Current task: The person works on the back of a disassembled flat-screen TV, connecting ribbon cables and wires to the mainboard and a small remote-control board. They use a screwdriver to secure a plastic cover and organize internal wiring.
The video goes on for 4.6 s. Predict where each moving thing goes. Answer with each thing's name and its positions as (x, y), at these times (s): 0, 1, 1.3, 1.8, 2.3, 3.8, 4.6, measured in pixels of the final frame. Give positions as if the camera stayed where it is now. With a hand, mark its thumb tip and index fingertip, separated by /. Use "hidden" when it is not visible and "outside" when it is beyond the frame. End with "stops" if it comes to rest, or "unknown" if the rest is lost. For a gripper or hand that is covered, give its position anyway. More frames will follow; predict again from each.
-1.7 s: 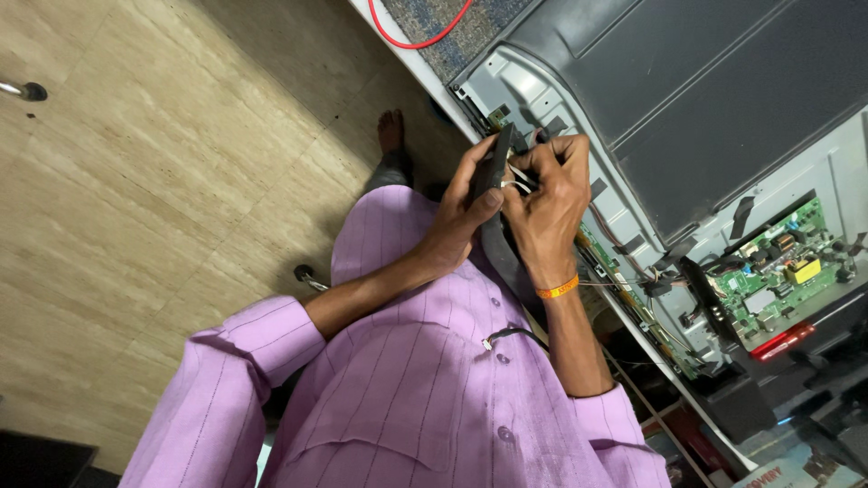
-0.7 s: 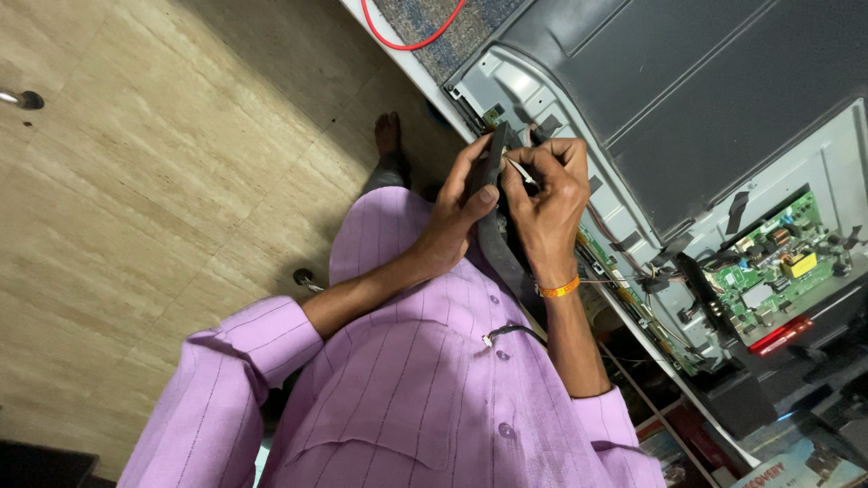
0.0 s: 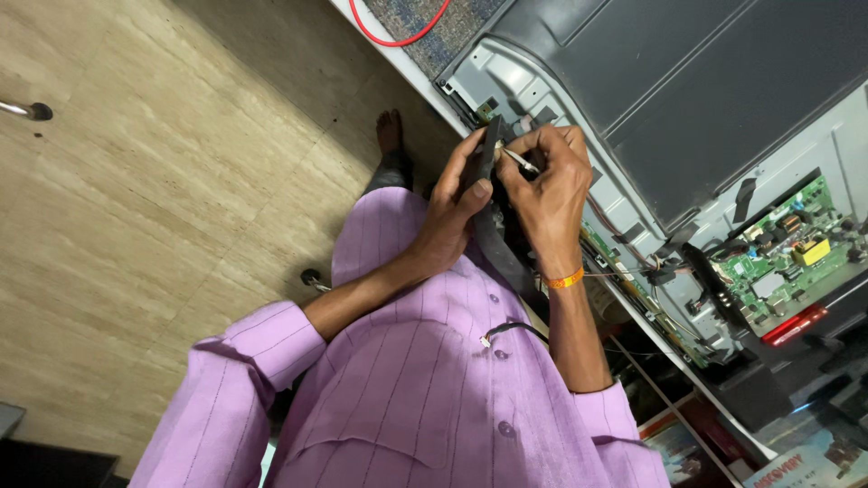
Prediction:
thin white connector wire: (521, 161) (540, 174) (542, 176) (517, 175) (498, 163) (494, 163) (492, 154)
black cable with white plug: (518, 325) (522, 320) (519, 319) (517, 320) (513, 307) stops
left hand: (482, 186)/(488, 133) (473, 170)/(483, 123) (457, 171)/(478, 124) (444, 168)/(469, 123) (445, 166)/(465, 123) (454, 180)/(473, 132) (439, 166)/(466, 129)
right hand: (506, 156)/(522, 150) (519, 189)/(541, 162) (517, 190)/(525, 169) (503, 193)/(490, 178) (470, 184)/(476, 174) (474, 197)/(479, 195) (473, 202)/(482, 192)

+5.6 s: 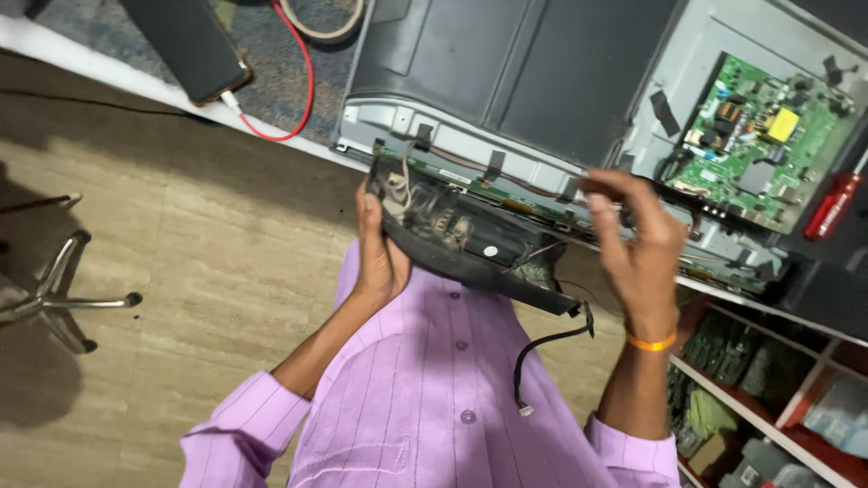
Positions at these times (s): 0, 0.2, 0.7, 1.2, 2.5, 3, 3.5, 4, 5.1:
black plastic speaker cover: (468, 244) (467, 244) (464, 241) (474, 203) (458, 151) (460, 146) (459, 150) (468, 151) (466, 153)
thin white connector wire: (406, 174) (397, 170) (386, 164) hidden hidden hidden hidden hidden hidden
black cable with white plug: (526, 348) (570, 358) (623, 354) hidden (662, 104) stops
left hand: (366, 196)/(379, 167) (353, 197)/(361, 167) (336, 184)/(340, 164) (344, 154)/(351, 150) (365, 130)/(337, 121) (364, 126)/(338, 110) (370, 132)/(341, 115) (363, 113)/(339, 97) (351, 131)/(333, 110)
right hand: (593, 195)/(593, 175) (628, 236)/(627, 221) (563, 300)/(578, 257) (616, 199)/(616, 197) (522, 227)/(543, 135) (486, 213)/(524, 125) (439, 215)/(459, 134) (347, 102)/(344, 42) (413, 165)/(427, 163)

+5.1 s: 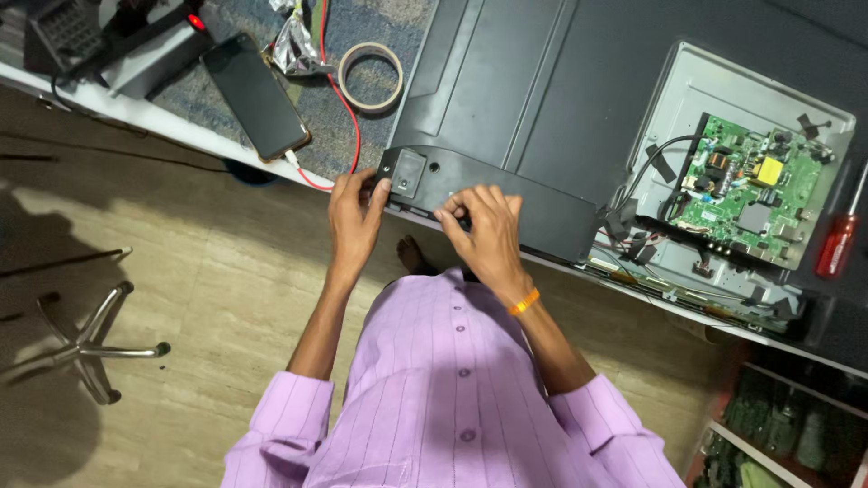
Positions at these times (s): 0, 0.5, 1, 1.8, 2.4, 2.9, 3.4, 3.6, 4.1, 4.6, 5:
black cable with white plug: (658, 149) (658, 149) (658, 149) (690, 144) (688, 196) (658, 187) (659, 183) (653, 182) (655, 188) stops
left hand: (389, 184)/(374, 167) (456, 228)/(454, 201) (480, 250)/(477, 220) (689, 136)/(691, 108) (679, 197)/(691, 182) (612, 177)/(614, 168) (595, 218)/(604, 203) (592, 217)/(604, 202) (597, 219)/(606, 204) stops
right hand: (442, 211)/(454, 209) (532, 223)/(537, 217) (686, 286)/(690, 281) (746, 281)/(750, 276) (777, 270)/(782, 264) (756, 252)/(760, 245) (685, 189)/(695, 169) (675, 190)/(682, 179) (668, 211)/(667, 186) (676, 223)/(677, 194) (675, 224)/(679, 201)

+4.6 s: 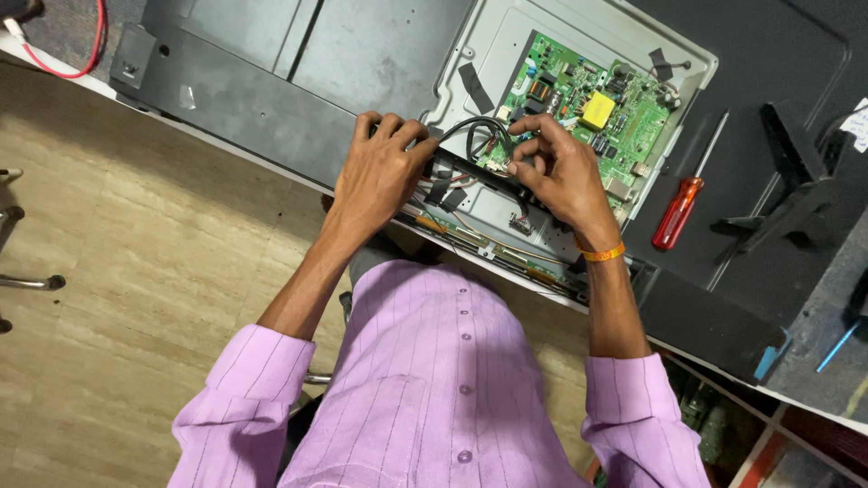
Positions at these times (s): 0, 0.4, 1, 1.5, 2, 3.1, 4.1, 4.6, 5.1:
left hand: (421, 160)/(434, 140) (421, 163)/(434, 141) (419, 163)/(434, 141) (423, 162)/(436, 140) (424, 161)/(437, 140) (420, 139)/(427, 121) (409, 136)/(409, 117) (346, 98)/(325, 51) (345, 96)/(326, 61)
right hand: (513, 169)/(515, 133) (517, 171)/(521, 144) (516, 168)/(517, 139) (518, 171)/(523, 153) (518, 170)/(519, 153) (634, 240)/(640, 235) (664, 268)/(672, 266) (673, 274)/(709, 264) (662, 259)/(715, 251)

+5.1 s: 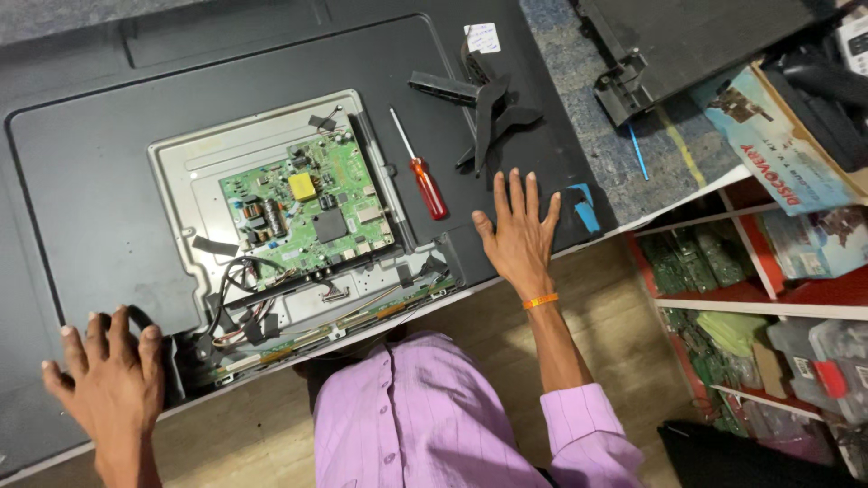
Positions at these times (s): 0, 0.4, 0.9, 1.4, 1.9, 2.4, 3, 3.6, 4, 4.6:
red-handled screwdriver: (422, 174) (422, 174) (422, 174) (422, 174) (422, 174) (422, 174) (422, 174) (422, 174) (422, 174) (423, 156)
left hand: (149, 327)/(120, 316) (142, 341)/(125, 328) (140, 340)/(122, 326) (148, 324)/(129, 318) (168, 308)/(146, 306) (161, 311)/(150, 320) (153, 314)/(137, 324) (144, 318)/(130, 325) (211, 325)/(215, 312) (320, 300)/(335, 284)
right hand: (475, 212)/(500, 174) (474, 213)/(494, 182) (472, 213)/(490, 190) (474, 210)/(489, 189) (490, 191)/(502, 177) (486, 176)/(492, 162) (590, 105)/(589, 88) (591, 139)/(586, 127) (519, 134)/(521, 131) (428, 188)/(441, 159)

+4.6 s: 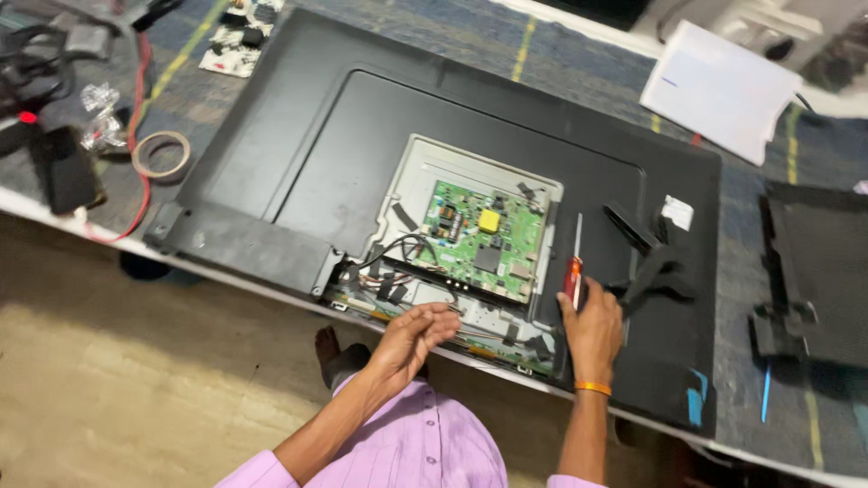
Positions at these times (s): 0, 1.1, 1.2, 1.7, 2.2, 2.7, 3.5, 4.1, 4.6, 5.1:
red-handled screwdriver: (575, 268) (519, 286) (508, 285) (458, 277) (375, 239) (239, 195) (189, 187) (156, 181) (144, 178) (144, 170)
small screw: hidden hidden (415, 307) (375, 303) (313, 275) (199, 243) (154, 203) hidden hidden hidden
left hand: (428, 312)/(444, 309) (388, 308)/(405, 315) (387, 304)/(406, 312) (355, 301)/(374, 304) (291, 273)/(312, 276) (209, 241)/(234, 259) (164, 285)/(183, 269) (157, 260)/(176, 245) (170, 253)/(185, 239) (177, 244)/(212, 249)
right hand: (561, 294)/(586, 281) (519, 278)/(583, 266) (507, 278)/(570, 263) (450, 271)/(519, 249) (358, 235)/(432, 215) (230, 210)/(275, 141) (199, 212)/(185, 151) (157, 198)/(139, 145) (143, 197)/(121, 150) (150, 187)/(116, 130)

